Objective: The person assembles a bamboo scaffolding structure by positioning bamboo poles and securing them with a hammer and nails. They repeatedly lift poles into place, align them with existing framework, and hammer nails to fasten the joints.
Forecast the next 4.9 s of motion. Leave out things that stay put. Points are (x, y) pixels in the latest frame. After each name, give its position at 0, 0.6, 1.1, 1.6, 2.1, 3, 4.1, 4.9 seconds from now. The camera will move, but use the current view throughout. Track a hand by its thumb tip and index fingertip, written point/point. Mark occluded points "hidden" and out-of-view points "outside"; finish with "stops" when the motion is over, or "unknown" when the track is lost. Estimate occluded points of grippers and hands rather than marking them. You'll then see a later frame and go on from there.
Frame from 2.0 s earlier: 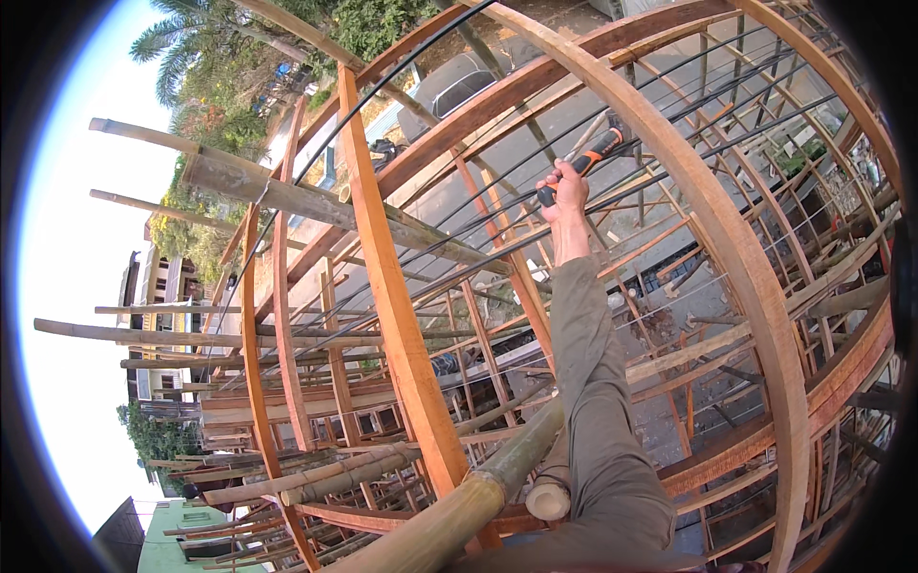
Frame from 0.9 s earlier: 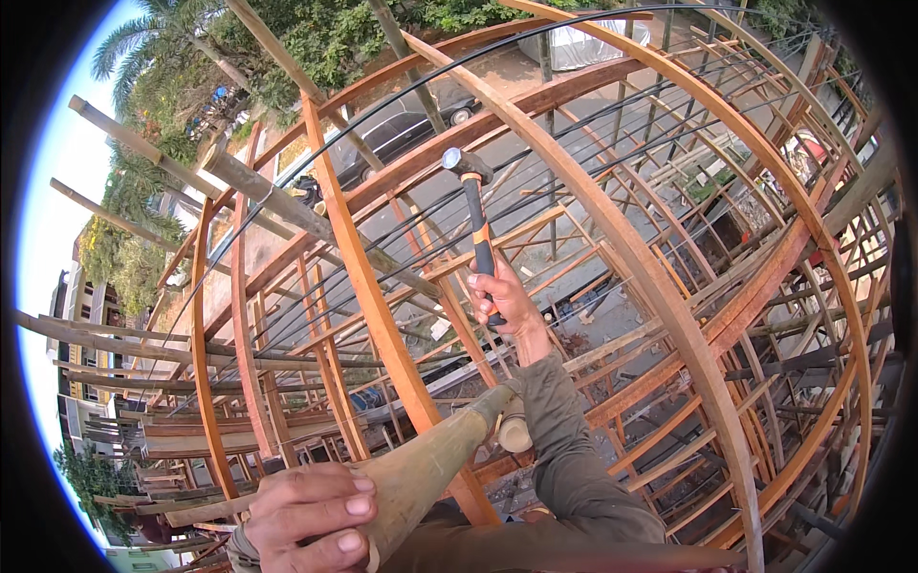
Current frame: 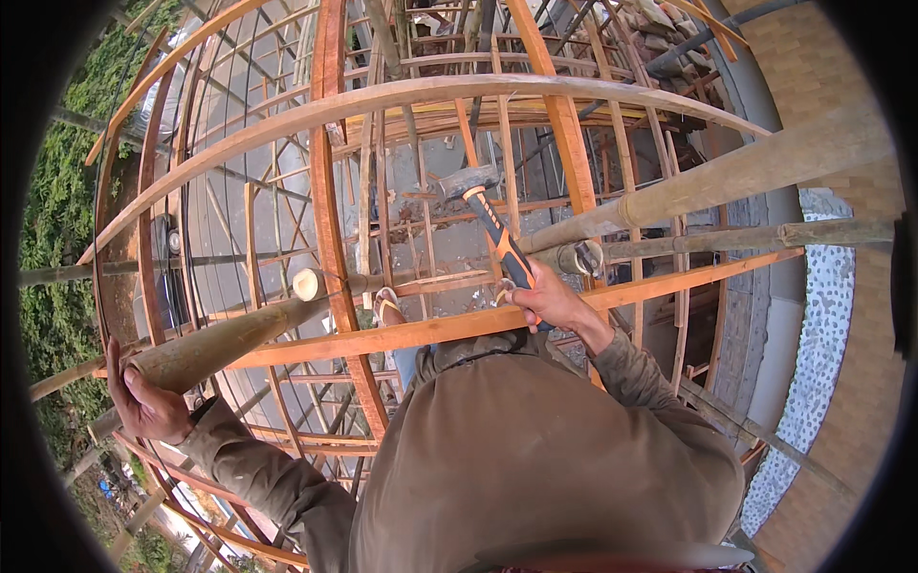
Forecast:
hammer with black and orange handle: (499, 238) (623, 327) (613, 334) (602, 357) (599, 349) (600, 345) hidden hidden
long pale wooden beam: (430, 87) (430, 87) (430, 87) (430, 87) (430, 87) (430, 87) (430, 87) (464, 104)
left hand: (120, 374)/(106, 346) (108, 356)/(101, 335) (105, 351)/(98, 333) (101, 350)/(95, 331) (101, 350)/(95, 332) (110, 347)/(101, 328) (133, 382)/(120, 354) (192, 328)/(187, 306)
right hand: (509, 295)/(505, 275) (602, 371)/(610, 357) (598, 362)/(600, 365) (596, 377)/(604, 372) (592, 367)/(607, 365) (586, 362)/(605, 356) (512, 112)/(511, 117) (535, 90)/(530, 92)

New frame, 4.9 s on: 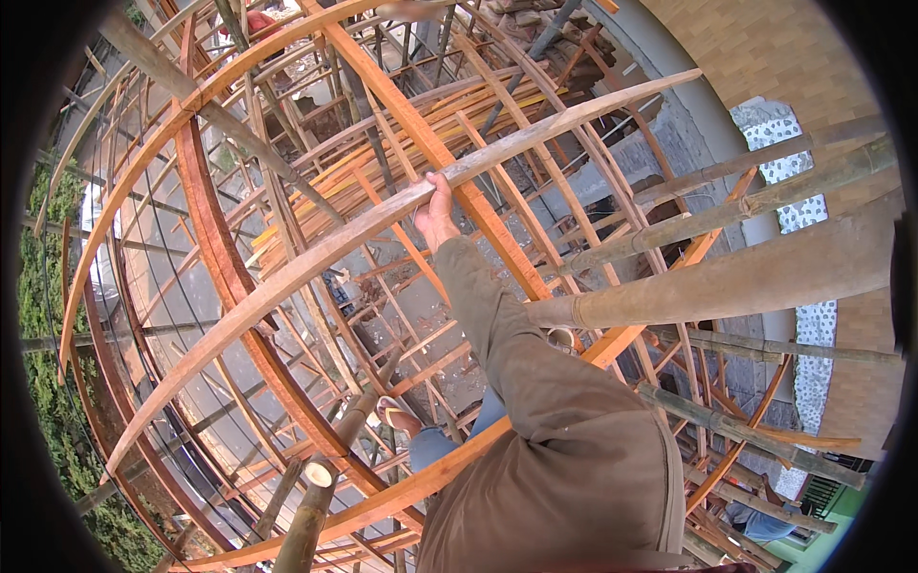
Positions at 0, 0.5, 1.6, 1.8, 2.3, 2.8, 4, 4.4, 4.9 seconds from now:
long pale wooden beam: (366, 226) (377, 231) (259, 310) (258, 303) (267, 309) (279, 300) (326, 241) stops
left hand: (260, 569)/(242, 549) (259, 570)/(242, 551) outside outside outside outside outside outside outside
right hand: (430, 175)/(427, 176) (438, 184)/(434, 188) (354, 230)/(369, 202) (347, 237)/(375, 213) (353, 259)/(385, 228) (357, 258)/(385, 232) (486, 422)/(477, 403) (488, 438)/(475, 409) (487, 439)/(474, 414)

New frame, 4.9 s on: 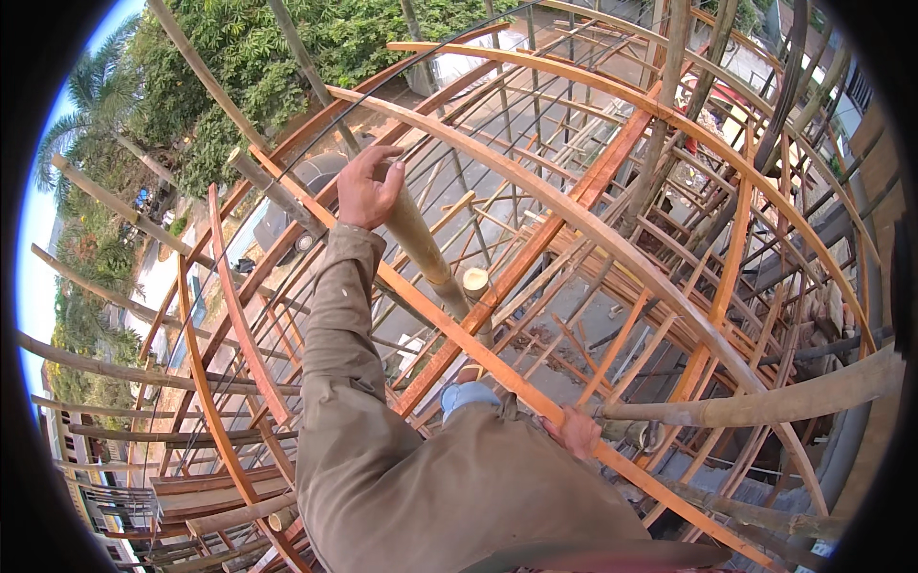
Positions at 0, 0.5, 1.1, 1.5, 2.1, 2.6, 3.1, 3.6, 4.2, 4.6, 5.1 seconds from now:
hammer with black and orange handle: hidden hidden hidden hidden (631, 522) (631, 522) (606, 521) stops
left hand: (397, 164)/(397, 150) (439, 237)/(420, 202) (520, 419)/(529, 401) (536, 421)/(552, 406) (519, 406)/(551, 428) (572, 415)/(583, 392) (567, 436)/(566, 413) (570, 438)/(564, 417) (575, 443)/(569, 421) (573, 440)/(569, 416) (565, 436)/(559, 411)
right hand: (544, 422)/(563, 405) (544, 425)/(563, 412) (541, 423)/(562, 418) (539, 424)/(562, 413) (580, 519)/(563, 470) (622, 513)/(639, 517) (566, 523)/(598, 532) (574, 520)/(590, 527) (580, 527)/(596, 531) (577, 524)/(586, 534) (572, 521)/(576, 531)

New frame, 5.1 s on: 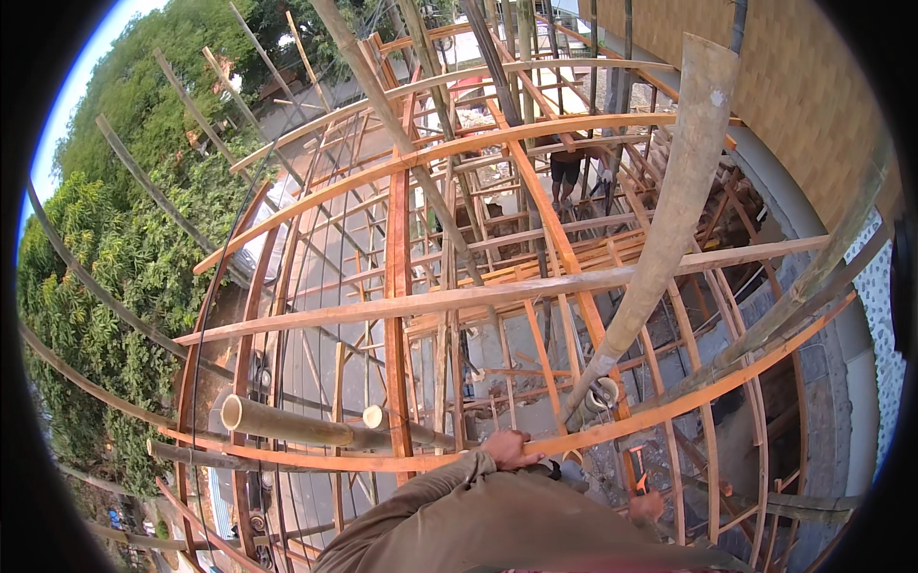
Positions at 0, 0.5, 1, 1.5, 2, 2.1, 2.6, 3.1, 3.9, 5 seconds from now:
left hand: (543, 457)/(524, 444) (541, 457)/(524, 443) (561, 455)/(555, 440) (616, 519)/(617, 522) (619, 518)/(615, 515) (616, 519)/(611, 516) (619, 513)/(616, 506) (616, 504)/(616, 501) (556, 454)/(561, 451) (490, 491)/(490, 492)

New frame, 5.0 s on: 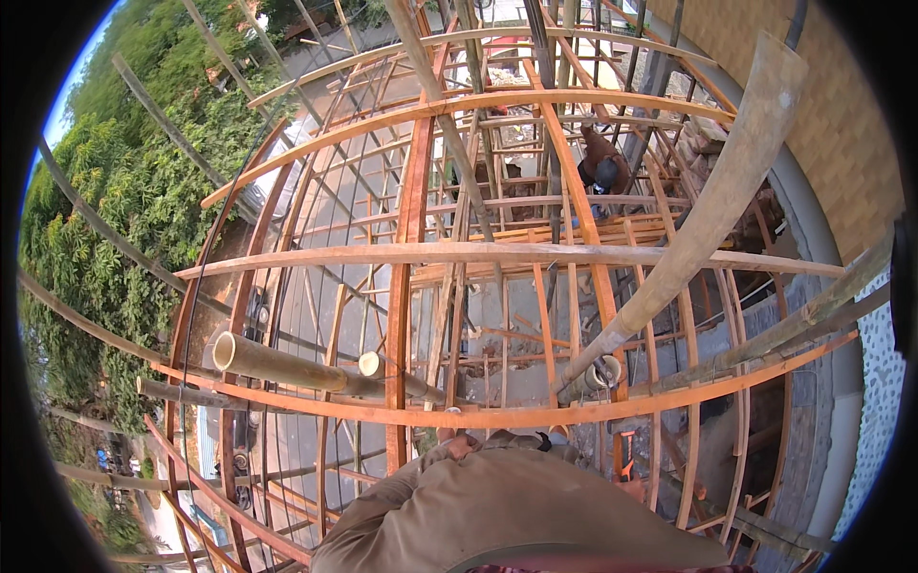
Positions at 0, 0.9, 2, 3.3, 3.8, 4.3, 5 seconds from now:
left hand: (476, 454)/(476, 455) (473, 438)/(475, 437) (432, 436)/(426, 442) (430, 491)/(433, 488) (434, 493)/(436, 489) (430, 490)/(432, 488) (464, 437)/(470, 421)

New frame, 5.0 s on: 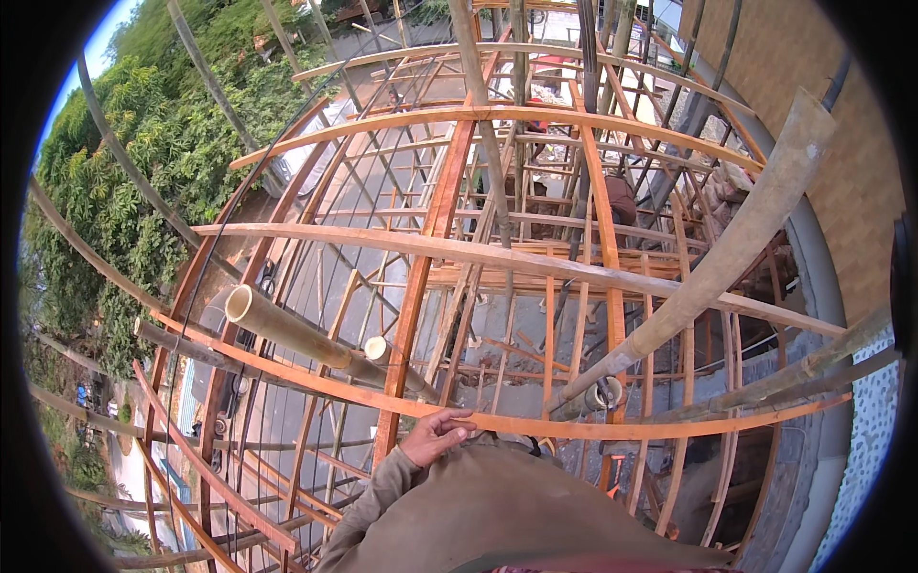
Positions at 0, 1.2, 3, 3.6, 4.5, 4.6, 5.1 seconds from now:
hammer with black and orange handle: (615, 478) (614, 483) (604, 494) (602, 489) (614, 483) (615, 483) (607, 481)
left hand: (461, 434)/(469, 419) (536, 440)/(527, 414) (529, 448)/(513, 427) (527, 444)/(515, 415) (539, 441)/(524, 417) (539, 439)/(526, 412) (511, 394)/(500, 392)

